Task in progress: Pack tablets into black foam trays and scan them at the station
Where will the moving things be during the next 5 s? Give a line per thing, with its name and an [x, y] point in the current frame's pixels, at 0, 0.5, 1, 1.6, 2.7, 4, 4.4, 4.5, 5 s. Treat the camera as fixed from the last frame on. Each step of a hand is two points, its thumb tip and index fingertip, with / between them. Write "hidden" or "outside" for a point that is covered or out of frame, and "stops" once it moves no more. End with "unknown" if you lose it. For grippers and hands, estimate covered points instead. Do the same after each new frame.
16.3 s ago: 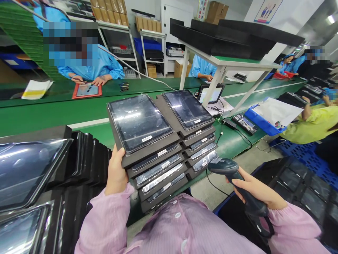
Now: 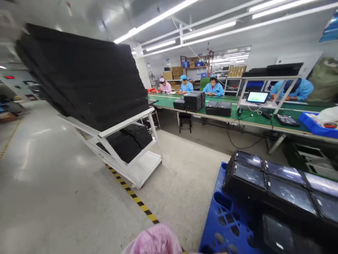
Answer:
stack of black foam trays with tablets: [219, 108] [219, 108] [219, 108] [219, 108] [216, 104] stops

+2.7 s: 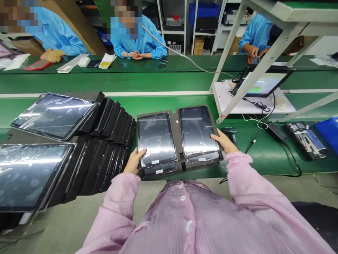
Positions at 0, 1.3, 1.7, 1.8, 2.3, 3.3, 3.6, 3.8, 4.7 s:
stack of black foam trays with tablets: [178, 141] [182, 141] [179, 156] stops
black foam tray with two tablets: [42, 140] [42, 140] [42, 140] [49, 145] [62, 153] [159, 115] [175, 112] [176, 116] [174, 116]
left hand: [147, 149]/[145, 146] [148, 139]/[148, 137] outside outside outside [99, 119]/[95, 115] [139, 116]/[137, 113] [145, 122]/[142, 117] [142, 124]/[138, 117]
right hand: [209, 135]/[207, 127] [204, 127]/[204, 128] [172, 118]/[177, 113] [150, 126]/[158, 125] [88, 188]/[104, 179] [196, 109]/[195, 110] [202, 104]/[201, 104] [199, 110]/[199, 107] [153, 130]/[157, 114]

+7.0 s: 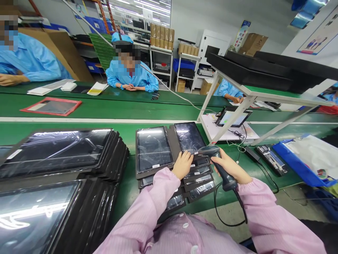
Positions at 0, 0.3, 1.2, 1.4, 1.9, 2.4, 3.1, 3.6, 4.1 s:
black barcode scanner: [219, 166] [208, 176] [166, 189] [167, 192] [171, 202] [211, 182] [217, 189] [195, 207] [179, 214]
left hand: [189, 161]/[193, 156] [172, 153]/[175, 148] [148, 158]/[142, 148] stops
right hand: [210, 157]/[211, 150] [199, 164]/[201, 159] [158, 176]/[168, 166] [160, 180]/[168, 171] [163, 190]/[170, 175] [204, 172]/[207, 165] [209, 180]/[211, 170] [186, 200]/[189, 180] [170, 206]/[176, 184]

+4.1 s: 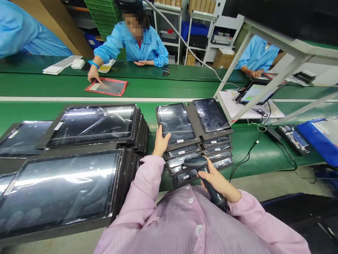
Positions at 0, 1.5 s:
black barcode scanner: [206, 180] [245, 173]
right hand: [198, 173]/[199, 157] [238, 165]/[236, 153]

